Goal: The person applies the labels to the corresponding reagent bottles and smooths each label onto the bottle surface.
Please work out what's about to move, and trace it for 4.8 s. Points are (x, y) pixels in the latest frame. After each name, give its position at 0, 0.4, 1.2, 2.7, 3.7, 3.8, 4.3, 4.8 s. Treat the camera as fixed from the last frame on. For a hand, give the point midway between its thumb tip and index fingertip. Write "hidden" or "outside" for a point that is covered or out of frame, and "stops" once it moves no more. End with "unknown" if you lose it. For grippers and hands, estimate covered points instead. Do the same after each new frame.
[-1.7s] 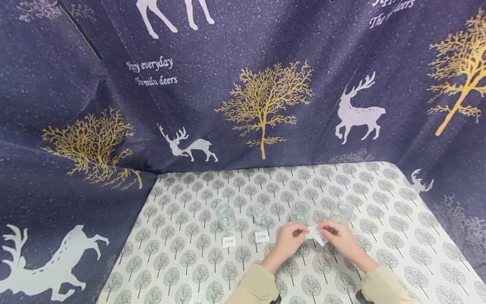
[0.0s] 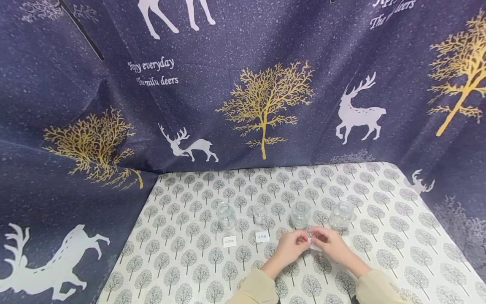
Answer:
white printed label: (313, 244) (306, 237) (303, 226) stops
left hand: (310, 244) (304, 238) (300, 226) (298, 223) (296, 213) stops
right hand: (309, 237) (311, 237) (307, 226) (303, 213) stops

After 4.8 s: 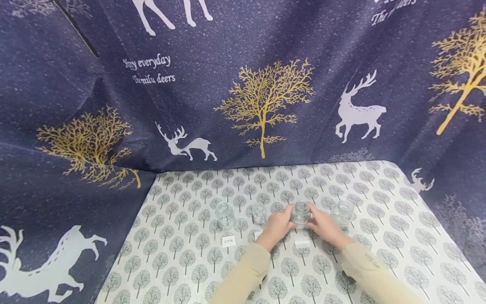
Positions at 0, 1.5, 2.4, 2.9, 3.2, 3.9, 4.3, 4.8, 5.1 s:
left hand: (296, 215) (296, 215) (260, 227) (257, 232) (258, 237) (257, 239) (258, 239) (259, 231) (261, 231)
right hand: (302, 214) (308, 216) (277, 227) (263, 231) (262, 235) (262, 238) (263, 237) (269, 235) (269, 234)

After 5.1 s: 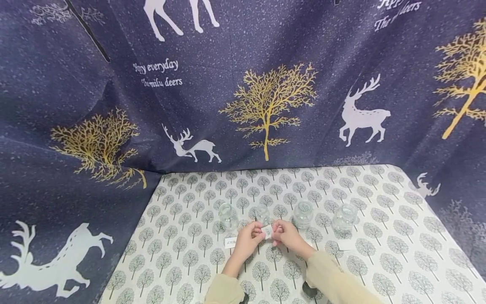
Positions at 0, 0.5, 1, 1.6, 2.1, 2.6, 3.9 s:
white printed label: (267, 231) (265, 232) (264, 231) (263, 233) (265, 234) (266, 235) (268, 242)

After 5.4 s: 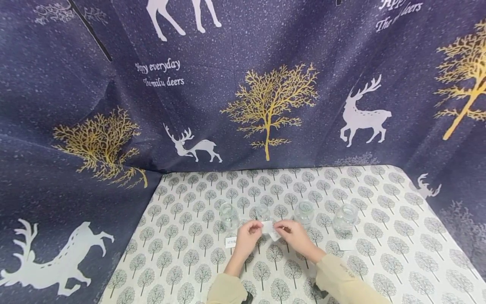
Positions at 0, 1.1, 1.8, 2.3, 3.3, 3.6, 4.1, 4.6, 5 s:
white printed label: (274, 234) (276, 237) (272, 239) (267, 228) (265, 224) stops
white label backing paper: (267, 226) (266, 237) stops
left hand: (262, 230) (262, 230) (270, 240) (263, 229) (260, 223) (260, 223) (257, 215) stops
right hand: (274, 231) (274, 232) (270, 234) (270, 227) (269, 223) (268, 223) (267, 216) stops

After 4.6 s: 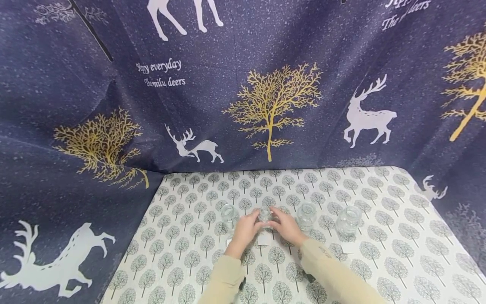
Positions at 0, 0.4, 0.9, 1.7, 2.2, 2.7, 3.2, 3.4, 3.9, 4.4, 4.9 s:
left hand: (263, 217) (261, 217) (266, 221) (264, 220) (265, 219) (258, 224) (237, 236) (231, 238) (230, 242) stops
right hand: (267, 216) (270, 217) (269, 219) (269, 219) (269, 217) (270, 222) (249, 232) (241, 235) (234, 242) stops

